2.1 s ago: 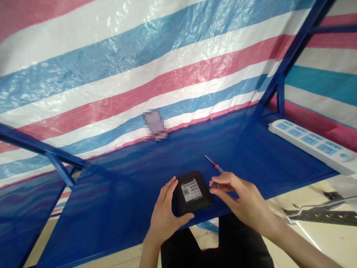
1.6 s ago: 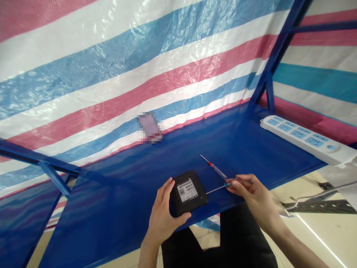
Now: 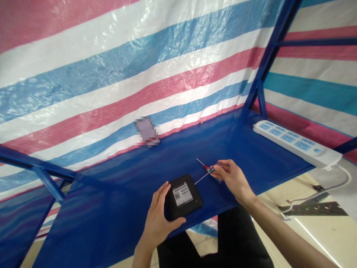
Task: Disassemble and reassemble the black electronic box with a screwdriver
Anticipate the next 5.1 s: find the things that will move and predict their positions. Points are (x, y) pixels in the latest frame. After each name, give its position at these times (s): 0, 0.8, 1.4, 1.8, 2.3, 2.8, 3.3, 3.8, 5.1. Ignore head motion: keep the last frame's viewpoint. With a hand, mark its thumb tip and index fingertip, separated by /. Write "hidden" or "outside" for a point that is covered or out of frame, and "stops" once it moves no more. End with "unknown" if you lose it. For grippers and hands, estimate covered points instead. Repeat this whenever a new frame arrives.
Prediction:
screwdriver with teal collar: (210, 172) (204, 172) (211, 170) (210, 168) (212, 157) (218, 157) (204, 162) stops
screwdriver with red collar: (206, 167) (206, 167) (206, 167) (206, 167) (206, 167) (206, 167) (200, 170) (177, 173) (175, 173)
left hand: (179, 213)/(170, 184) (178, 214)/(168, 184) (179, 214)/(168, 182) (178, 217)/(170, 182) (179, 219)/(168, 184) (175, 221)/(167, 187) (177, 225)/(169, 187) stops
right hand: (213, 163)/(219, 163) (198, 176)/(202, 173) (213, 163)/(219, 163) (211, 164)/(216, 163) (217, 158)/(226, 158) (222, 160)/(226, 162) (214, 173)/(218, 173) (186, 172)/(188, 166) (182, 175)/(181, 171)

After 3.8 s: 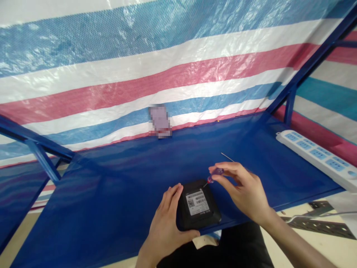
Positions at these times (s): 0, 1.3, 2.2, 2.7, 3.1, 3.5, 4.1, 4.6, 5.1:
screwdriver with red collar: (212, 178) (211, 179) (207, 181) (205, 184) (206, 185) (208, 185) (208, 184) (208, 181) (201, 184)
right hand: (214, 176)/(215, 168) (209, 178)/(207, 173) (204, 178)/(201, 173) (206, 176)/(202, 175) (209, 177)/(204, 177) (210, 175)/(208, 179) (213, 176)/(207, 175) (200, 180)/(203, 175) (204, 178)/(196, 174)

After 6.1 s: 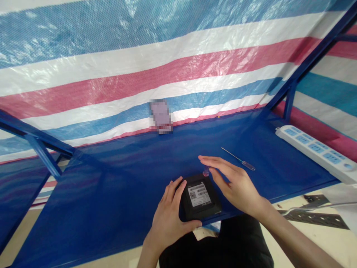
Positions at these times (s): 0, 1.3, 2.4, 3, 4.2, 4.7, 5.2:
screwdriver with red collar: (206, 173) (212, 174) (206, 175) (206, 173) (218, 173) (213, 174) (209, 177)
right hand: (212, 168)/(200, 163) (206, 172)/(202, 168) (212, 170)/(201, 168) (208, 170)/(205, 172) (225, 171)/(227, 165) (217, 173)/(216, 171) (207, 177)/(207, 176)

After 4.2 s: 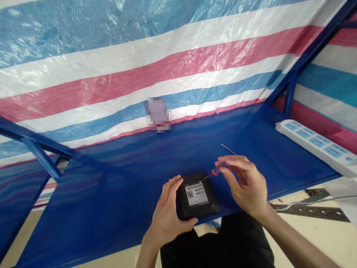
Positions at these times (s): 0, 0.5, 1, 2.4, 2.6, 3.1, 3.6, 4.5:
screwdriver with teal collar: (229, 150) (229, 150) (229, 150) (229, 150) (229, 150) (244, 157) (245, 171) (239, 173)
screwdriver with red collar: (216, 171) (211, 172) (206, 175) (211, 169) (219, 158) (220, 163) stops
left hand: (187, 215)/(182, 179) (188, 216)/(183, 182) (188, 217)/(183, 183) (188, 215)/(183, 183) (188, 215)/(183, 183) (188, 211)/(181, 177) (190, 210)/(183, 177) (191, 209)/(183, 178)
right hand: (223, 169)/(224, 162) (215, 171)/(213, 169) (205, 176)/(205, 175) (217, 167)/(216, 167) (231, 161)/(236, 160) (242, 159)/(245, 159) (248, 165)/(246, 161) (238, 168)/(239, 164)

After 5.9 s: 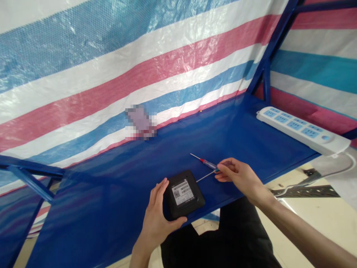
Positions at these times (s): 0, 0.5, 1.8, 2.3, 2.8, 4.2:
screwdriver with teal collar: (215, 171) (217, 173) (211, 174) (209, 174) (213, 175) (206, 183)
right hand: (214, 164)/(220, 166) (218, 163)/(221, 167) (210, 171)/(213, 172) (210, 169)/(211, 170) (214, 167)/(217, 169) (206, 181)/(206, 180)

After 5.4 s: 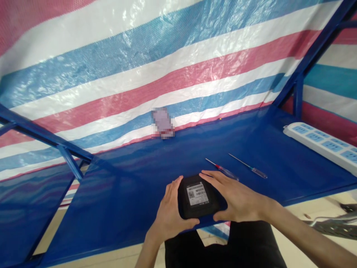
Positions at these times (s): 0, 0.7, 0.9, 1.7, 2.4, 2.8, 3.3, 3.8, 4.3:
black box cover with white label: (198, 195) (198, 195) (197, 194) (208, 181) (204, 185) (215, 190) (201, 170) (194, 170) (192, 171)
black box base with green circuit board: hidden hidden hidden (169, 197) (131, 204) stops
left hand: (191, 219)/(181, 178) (194, 223)/(180, 178) (193, 221)/(180, 177) (161, 214)/(151, 179) (183, 211)/(177, 170) (212, 210)/(218, 163) (204, 190)/(191, 147) (195, 188)/(182, 147) (187, 188)/(184, 152)
right hand: (217, 219)/(200, 174) (217, 220)/(198, 169) (218, 218)/(198, 168) (222, 200)/(210, 161) (219, 204)/(206, 163) (221, 209)/(206, 167) (208, 204)/(202, 151) (203, 191)/(191, 148) (202, 189)/(189, 152)

